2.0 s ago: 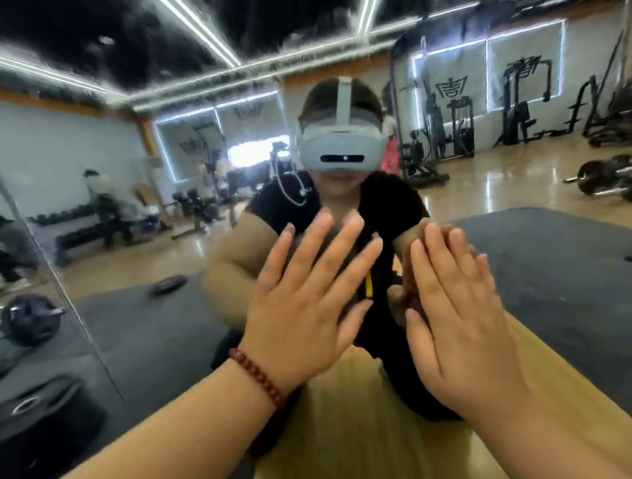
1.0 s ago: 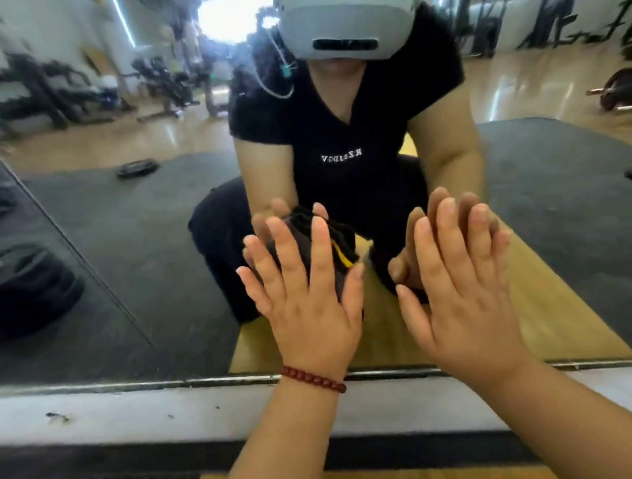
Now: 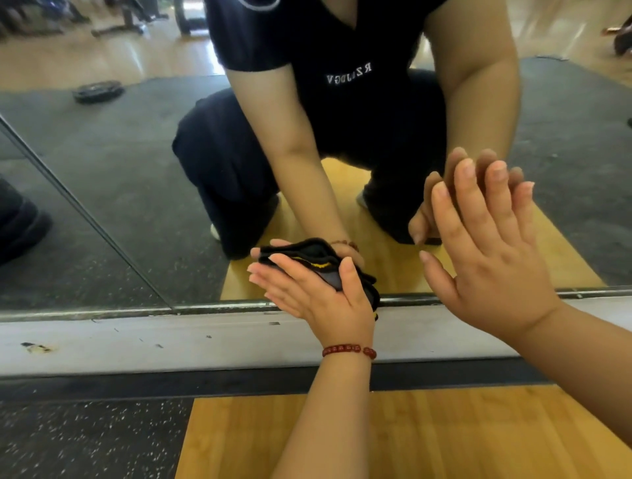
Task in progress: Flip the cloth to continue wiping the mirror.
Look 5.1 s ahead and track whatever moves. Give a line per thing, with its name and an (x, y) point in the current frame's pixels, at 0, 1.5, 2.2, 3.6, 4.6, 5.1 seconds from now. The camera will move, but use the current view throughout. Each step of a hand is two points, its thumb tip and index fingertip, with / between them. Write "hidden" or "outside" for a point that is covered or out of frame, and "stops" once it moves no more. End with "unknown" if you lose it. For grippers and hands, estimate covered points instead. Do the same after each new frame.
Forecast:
dark gray and yellow cloth: (322, 277) (382, 222) (501, 116) hidden hidden hidden
left hand: (339, 254)/(273, 245) (316, 242)/(346, 187) (384, 198)/(455, 125) unknown
right hand: (425, 239)/(443, 175) (353, 218)/(437, 199) (487, 119)/(585, 79) unknown

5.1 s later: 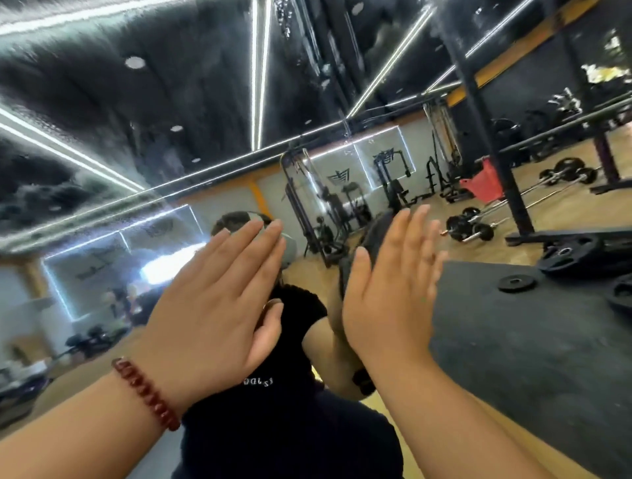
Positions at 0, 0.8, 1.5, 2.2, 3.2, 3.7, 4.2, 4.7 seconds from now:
dark gray and yellow cloth: (373, 252) (428, 321) (519, 447) outside (338, 198) outside outside outside
left hand: (276, 297)/(272, 237) (356, 358)/(362, 297) (403, 404)/(414, 344) (431, 442)/(445, 378) (278, 193)/(275, 131) outside outside outside
right hand: (361, 249)/(406, 206) (417, 325)/(455, 284) (515, 434)/(557, 414) outside (338, 219)/(319, 177) outside outside outside

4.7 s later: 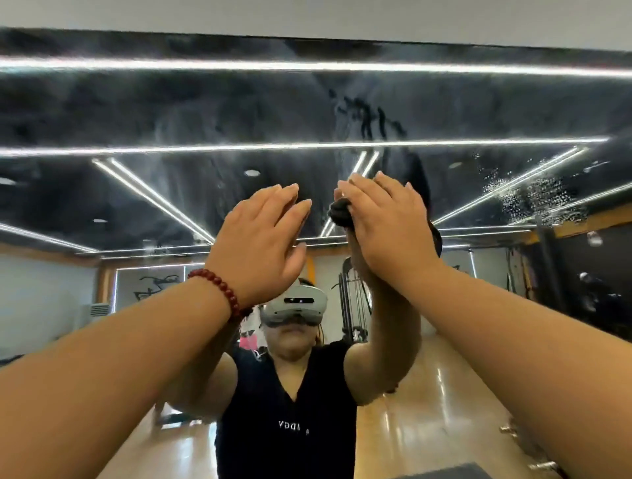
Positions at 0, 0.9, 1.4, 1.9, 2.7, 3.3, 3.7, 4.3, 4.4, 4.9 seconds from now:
dark gray and yellow cloth: (370, 217) (381, 159) (383, 105) (364, 143) (354, 135) (347, 105) (339, 122) (350, 178) (357, 214) (357, 210)
left hand: (303, 247)/(299, 211) (306, 201)/(297, 161) (320, 122)/(310, 74) (314, 126)/(305, 87) (302, 125)/(303, 88) (295, 117)/(287, 81) (290, 121)/(287, 83) (305, 164)/(302, 122) (313, 188)/(309, 142) (316, 196)/(310, 161)
right hand: (351, 214)/(342, 189) (364, 125)/(356, 94) (368, 57)/(357, 53) (346, 128)/(326, 104) (344, 126)/(321, 97) (324, 88)/(304, 51) (315, 106)/(291, 81) (338, 178)/(309, 152) (354, 222)/(322, 197) (353, 216)/(321, 187)

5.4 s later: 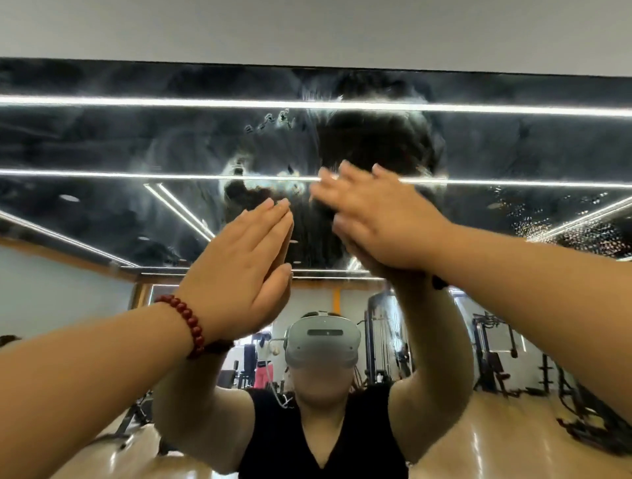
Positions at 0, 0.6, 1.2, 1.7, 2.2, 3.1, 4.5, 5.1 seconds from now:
dark gray and yellow cloth: (380, 237) (372, 330) (364, 392) outside outside outside outside outside
left hand: (291, 262)/(290, 211) (290, 299)/(291, 246) (293, 365)/(297, 295) (300, 393)/(306, 324) outside/(319, 420) outside outside outside
right hand: (334, 215)/(312, 179) (340, 356)/(304, 321) (355, 426)/(317, 390) outside/(321, 474) outside outside outside outside

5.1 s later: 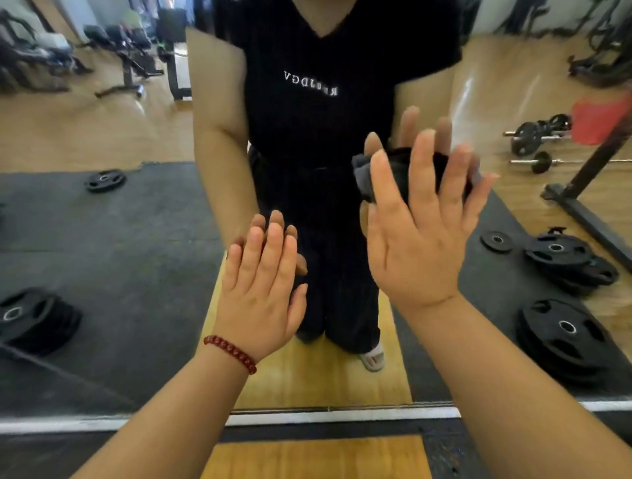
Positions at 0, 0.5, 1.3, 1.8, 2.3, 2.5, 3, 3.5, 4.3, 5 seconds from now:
dark gray and yellow cloth: (405, 176) (382, 231) (396, 329) (443, 243) outside hidden hidden hidden hidden hidden
left hand: (302, 279)/(287, 227) (304, 297)/(289, 252) (324, 332)/(320, 291) (369, 272)/(371, 219) outside unknown
right hand: (377, 198)/(387, 150) (357, 245)/(358, 216) (375, 337)/(341, 329) (414, 253)/(399, 228) outside unknown

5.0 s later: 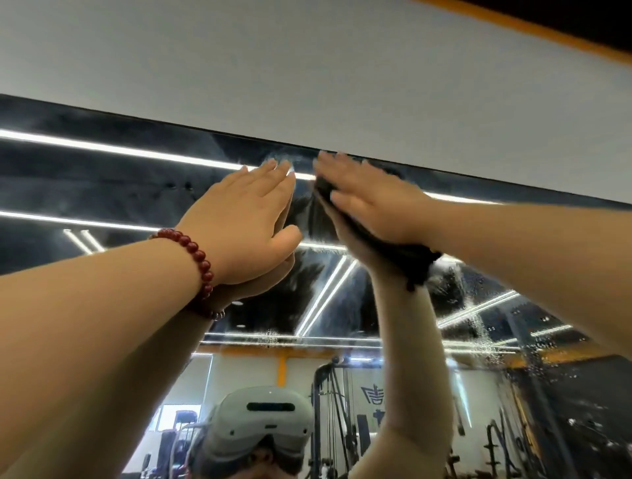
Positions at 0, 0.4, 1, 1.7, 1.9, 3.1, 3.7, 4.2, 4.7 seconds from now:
dark gray and yellow cloth: (375, 232) (373, 308) (403, 310) (404, 298) (387, 422) outside outside outside outside
left hand: (301, 221)/(299, 160) (288, 219)/(289, 161) (328, 279)/(323, 212) (302, 366)/(295, 282) (280, 389)/(274, 303) outside/(307, 379) outside outside outside
right hand: (332, 191)/(315, 156) (347, 293)/(307, 255) (382, 285)/(337, 252) (365, 241)/(345, 202) (336, 408)/(294, 349) outside outside outside outside

